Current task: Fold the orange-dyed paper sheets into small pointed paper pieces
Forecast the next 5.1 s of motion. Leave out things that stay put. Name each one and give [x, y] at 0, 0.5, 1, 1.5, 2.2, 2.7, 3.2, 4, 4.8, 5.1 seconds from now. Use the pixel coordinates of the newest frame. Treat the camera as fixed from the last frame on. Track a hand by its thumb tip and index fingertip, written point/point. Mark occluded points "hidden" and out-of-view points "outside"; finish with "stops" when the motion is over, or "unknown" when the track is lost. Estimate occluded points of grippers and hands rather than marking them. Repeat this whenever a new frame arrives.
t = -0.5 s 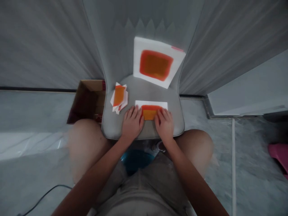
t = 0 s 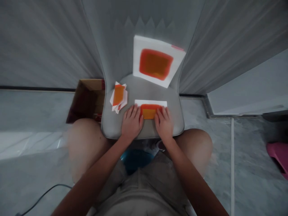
white paper sheet with orange center: [151, 110] [150, 110] [151, 110] [151, 110] [151, 110] [151, 110] [151, 110] [147, 123] [147, 128] [145, 125]
left hand: [142, 116]/[141, 106] [143, 116]/[142, 106] [143, 116]/[141, 105] [142, 116]/[139, 105] [140, 117]/[138, 106] [170, 134]/[169, 120] [140, 132]/[137, 119] [138, 139]/[141, 130] [132, 139]/[137, 134] [128, 135]/[132, 131]
right hand: [156, 115]/[157, 109] [156, 115]/[157, 108] [156, 115]/[158, 108] [158, 119]/[167, 109] [161, 126]/[166, 117] [162, 127]/[163, 117] [161, 126]/[165, 117] [159, 139]/[157, 126] [163, 138]/[160, 129] [161, 132]/[157, 131]

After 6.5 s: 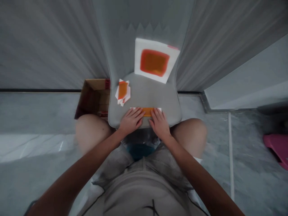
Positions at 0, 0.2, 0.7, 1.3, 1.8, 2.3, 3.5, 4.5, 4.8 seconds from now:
left hand: [141, 119]/[146, 112] [142, 119]/[146, 112] [140, 123]/[138, 109] [140, 122]/[137, 109] [150, 123]/[149, 111] [138, 124]/[139, 113] [137, 124]/[138, 114] [132, 119]/[123, 109] [132, 121]/[132, 115]
right hand: [150, 119]/[151, 110] [149, 120]/[151, 110] [150, 123]/[157, 110] [153, 125]/[157, 115] [154, 124]/[158, 115] [154, 123]/[158, 114] [156, 123]/[160, 115] [157, 119]/[154, 119] [160, 124]/[156, 124]

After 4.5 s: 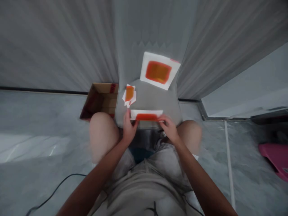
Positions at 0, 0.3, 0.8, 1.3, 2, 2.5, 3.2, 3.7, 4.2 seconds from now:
white paper sheet with orange center: [147, 116] [149, 118] [148, 115] [148, 114] [148, 115] [148, 115] [151, 116] [153, 116] [151, 117]
left hand: [137, 119]/[130, 110] [137, 121]/[138, 115] [142, 121]/[142, 120] [146, 124]/[154, 120] [147, 126]/[151, 119] [145, 126]/[148, 117] [143, 125]/[143, 114] stops
right hand: [160, 120]/[158, 120] [162, 126]/[159, 125] [161, 123]/[158, 122] [161, 118]/[160, 120] [153, 126]/[153, 117] [151, 128]/[155, 117] [156, 130]/[163, 119] [137, 123]/[141, 112] [152, 127]/[157, 117]

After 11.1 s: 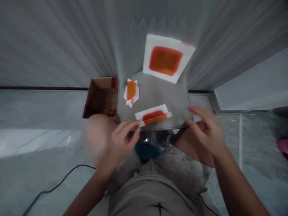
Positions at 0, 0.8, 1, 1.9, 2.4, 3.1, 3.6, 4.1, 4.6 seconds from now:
white paper sheet with orange center: [153, 116] [154, 116] [154, 114] [154, 115] [154, 115] [157, 116] [161, 113] [160, 114] [159, 114]
left hand: [135, 129]/[138, 123] [150, 130]/[152, 120] [148, 126]/[152, 118] [146, 122]/[148, 119] [151, 131]/[152, 121] [155, 121]/[156, 116] [160, 117]/[158, 113] [158, 115]/[156, 111] [154, 114]/[156, 110]
right hand: [185, 121]/[184, 110] [159, 128]/[160, 117] [159, 127]/[160, 117] [162, 124]/[160, 119] [160, 127]/[160, 118] [167, 112]/[166, 110] [170, 114]/[169, 112] [170, 114]/[170, 111] [170, 119]/[174, 110]

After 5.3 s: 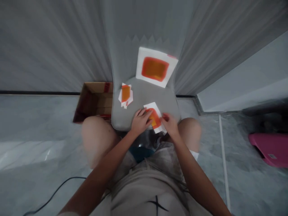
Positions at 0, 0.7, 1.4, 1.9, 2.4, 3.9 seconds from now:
left hand: [152, 119]/[153, 111] [153, 121]/[153, 111] [152, 120]/[149, 114] [143, 113]/[145, 109] [149, 121]/[148, 112] [146, 115]/[146, 103]
right hand: [161, 117]/[162, 113] [161, 117]/[160, 116] [167, 109]/[156, 115] [153, 112]/[149, 115] [154, 115]/[154, 112] [153, 116]/[153, 108]

